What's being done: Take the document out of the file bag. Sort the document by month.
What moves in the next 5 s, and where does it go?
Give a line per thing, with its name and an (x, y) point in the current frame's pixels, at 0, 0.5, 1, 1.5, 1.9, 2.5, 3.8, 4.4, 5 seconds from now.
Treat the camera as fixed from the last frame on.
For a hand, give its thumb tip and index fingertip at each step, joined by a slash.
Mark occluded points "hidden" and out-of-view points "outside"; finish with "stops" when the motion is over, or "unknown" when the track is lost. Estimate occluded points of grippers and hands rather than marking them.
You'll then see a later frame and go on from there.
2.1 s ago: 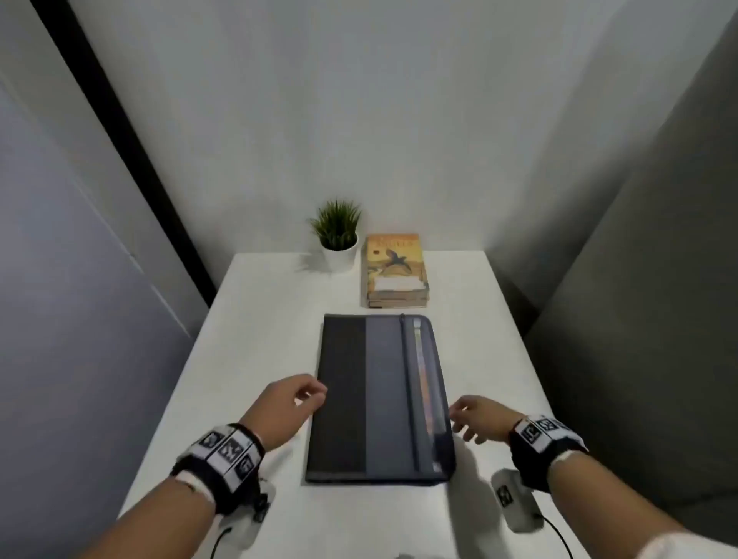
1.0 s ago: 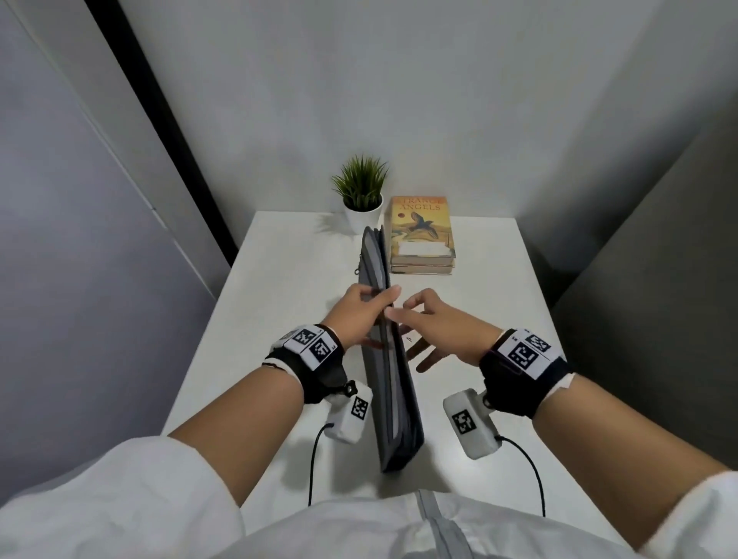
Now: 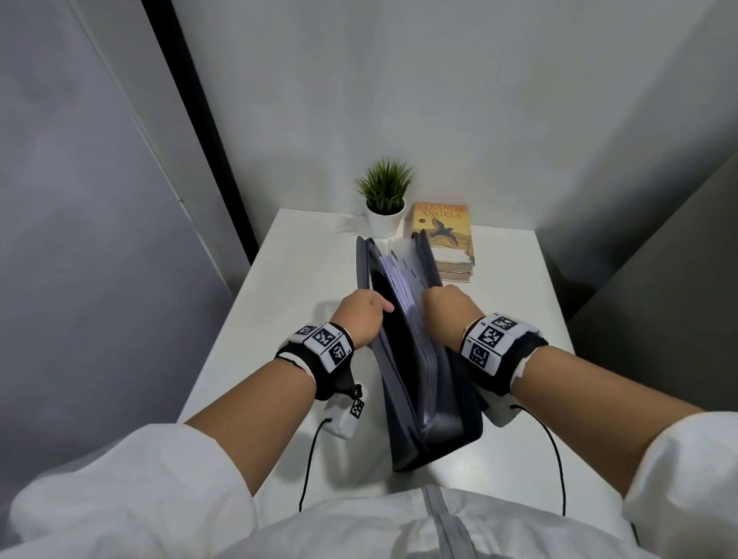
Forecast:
gray and black file bag: (413, 355) (412, 357) (422, 357) (417, 298) (351, 296) (310, 266) stops
stack of printed month sheets: (415, 332) (420, 331) (435, 332) (492, 285) (474, 295) (427, 374) (416, 428) stops
left hand: (369, 299)/(390, 308) (375, 304)/(390, 311) (389, 293)/(389, 260) (349, 309)/(356, 340) (282, 293)/(271, 314) (259, 273)/(240, 283) (374, 344)/(379, 347) (375, 346)/(386, 342) (381, 349)/(386, 353)
right hand: (434, 314)/(431, 310) (405, 334)/(429, 327) (436, 316)/(433, 317) (481, 284)/(472, 271) (505, 286)/(494, 277) (456, 363)/(450, 357) (446, 371)/(451, 346) (430, 373)/(422, 373) (421, 350)/(416, 350)

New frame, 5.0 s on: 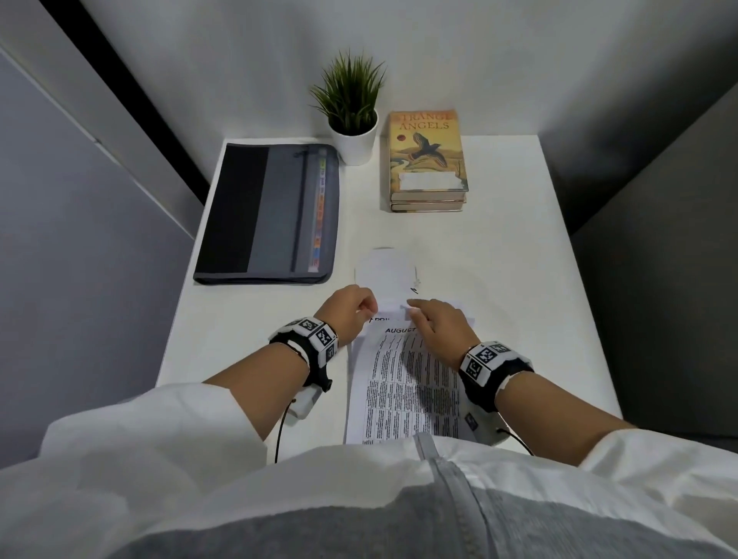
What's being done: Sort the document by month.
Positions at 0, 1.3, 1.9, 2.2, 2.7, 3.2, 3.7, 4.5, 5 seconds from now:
left hand: (365, 308)/(372, 313) (378, 323)/(372, 320) (377, 319)/(369, 317) (378, 313)/(372, 317) (377, 315)/(381, 324) (363, 313)/(354, 318) (372, 302)/(364, 314) (380, 312)/(369, 313) (370, 309)/(353, 322)
right hand: (412, 307)/(406, 304) (419, 330)/(410, 319) (427, 318)/(414, 315) (424, 325)/(420, 333) (421, 318)/(419, 330) (417, 322)/(405, 308) (420, 329)/(419, 329) (417, 329)/(413, 315) (422, 309)/(415, 321)

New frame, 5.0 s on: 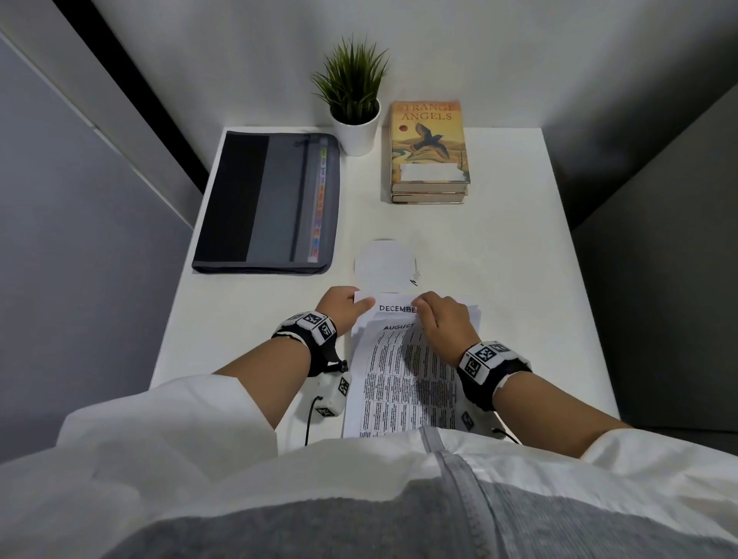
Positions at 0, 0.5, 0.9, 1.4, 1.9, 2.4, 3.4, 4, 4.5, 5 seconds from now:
left hand: (370, 299)/(353, 312) (379, 303)/(371, 305) (369, 300)/(364, 311) (376, 304)/(371, 303) (368, 302)/(362, 314) (369, 298)/(355, 310) (380, 311)/(371, 310) (382, 314)/(371, 315) (377, 312)/(370, 315) (371, 308)/(358, 317)
right hand: (421, 299)/(415, 311) (413, 312)/(411, 307) (412, 326)/(418, 329) (410, 326)/(413, 320) (419, 336)/(418, 327) (423, 340)/(421, 330) (427, 346)/(421, 333) (429, 349)/(423, 337) stops

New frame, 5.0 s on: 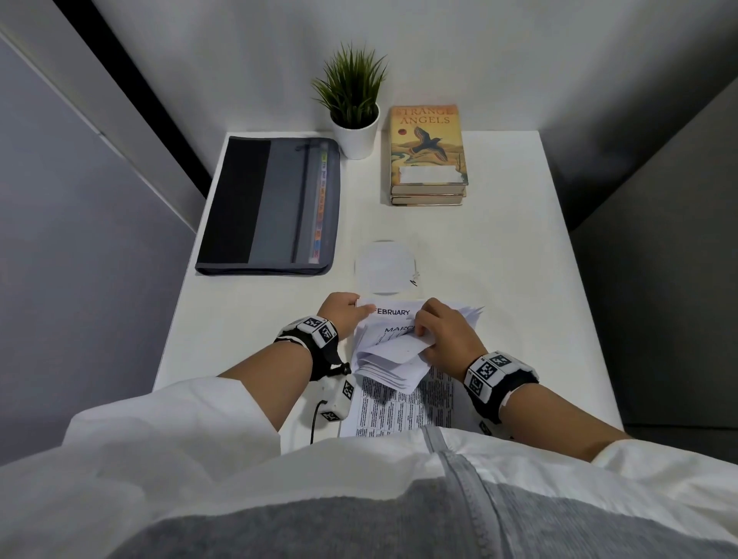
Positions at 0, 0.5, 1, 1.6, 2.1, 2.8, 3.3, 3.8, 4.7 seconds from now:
left hand: (372, 307)/(359, 316) (373, 301)/(364, 313) (383, 311)/(375, 311) (380, 317)/(378, 314) (375, 307)/(370, 313) (374, 313)/(369, 318) (375, 306)/(369, 317) (365, 316)/(381, 307) (379, 310)/(374, 309)
right hand: (429, 351)/(422, 336) (431, 352)/(423, 338) (429, 354)/(421, 338) (427, 352)/(421, 339) (427, 352)/(422, 338) (426, 353)/(422, 339) (428, 354)/(422, 340) (425, 351)/(422, 341) (414, 342)/(405, 341)

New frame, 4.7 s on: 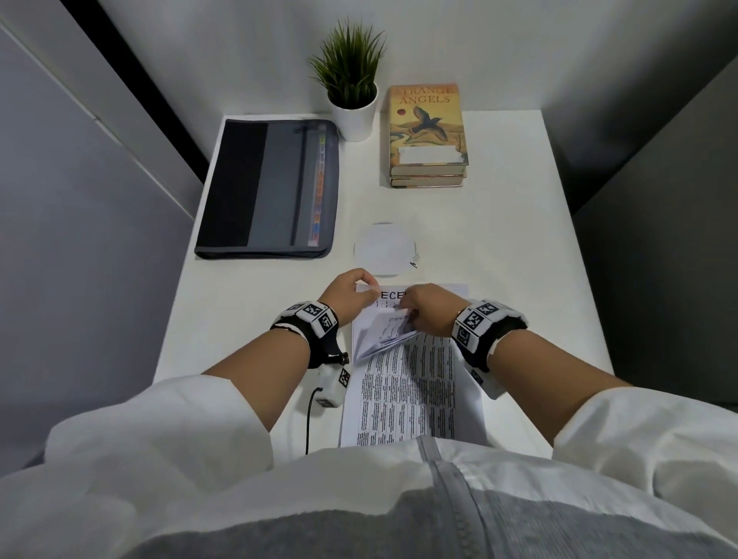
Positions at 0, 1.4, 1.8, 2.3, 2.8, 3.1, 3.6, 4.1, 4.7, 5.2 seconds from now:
left hand: (379, 291)/(374, 290) (377, 294)/(366, 306) (383, 285)/(367, 299) (373, 288)/(356, 294) (384, 297)/(377, 299) (375, 288)/(357, 295) (375, 285)/(357, 297) (382, 287)/(366, 303) (379, 288)/(364, 301) (384, 298)/(371, 305)
right hand: (414, 322)/(405, 322) (422, 312)/(419, 305) (421, 317)/(418, 309) (426, 321)/(418, 306) (424, 317)/(416, 306) (428, 319)/(418, 307) (428, 321)/(415, 307) (427, 322)/(414, 309) (428, 322)/(414, 309) (429, 328)/(415, 313)

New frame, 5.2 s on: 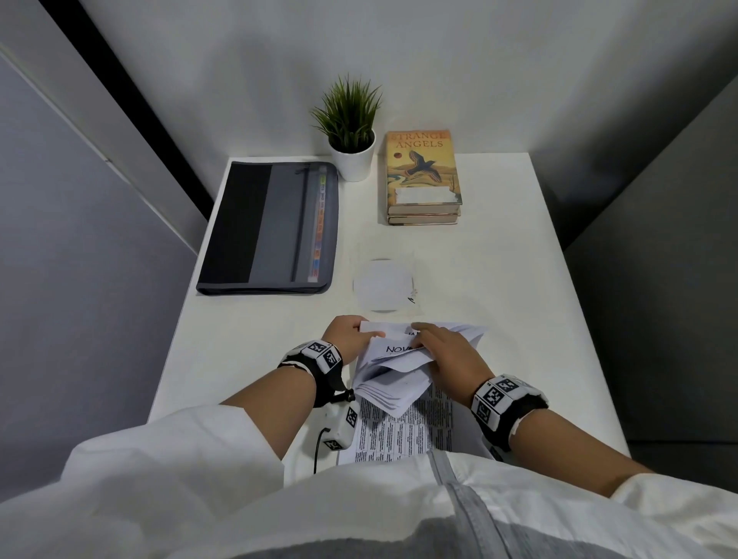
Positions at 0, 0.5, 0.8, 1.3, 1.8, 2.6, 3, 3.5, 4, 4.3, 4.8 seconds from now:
left hand: (383, 334)/(370, 341) (376, 331)/(365, 343) (384, 329)/(371, 342) (383, 336)/(373, 342) (374, 327)/(362, 337) (379, 332)/(368, 341) (373, 324)/(365, 337) (379, 325)/(368, 338) (383, 336)/(374, 335) (388, 338)/(389, 332) (385, 321)/(380, 322)
right hand: (428, 364)/(414, 349) (430, 369)/(416, 353) (429, 367)/(416, 352) (428, 366)/(414, 350) (431, 369)/(417, 354) (429, 367)/(415, 352) (430, 367)/(416, 354) (430, 368)/(416, 354) (428, 366)/(415, 352) (425, 362)/(414, 351) (424, 343)/(405, 344)

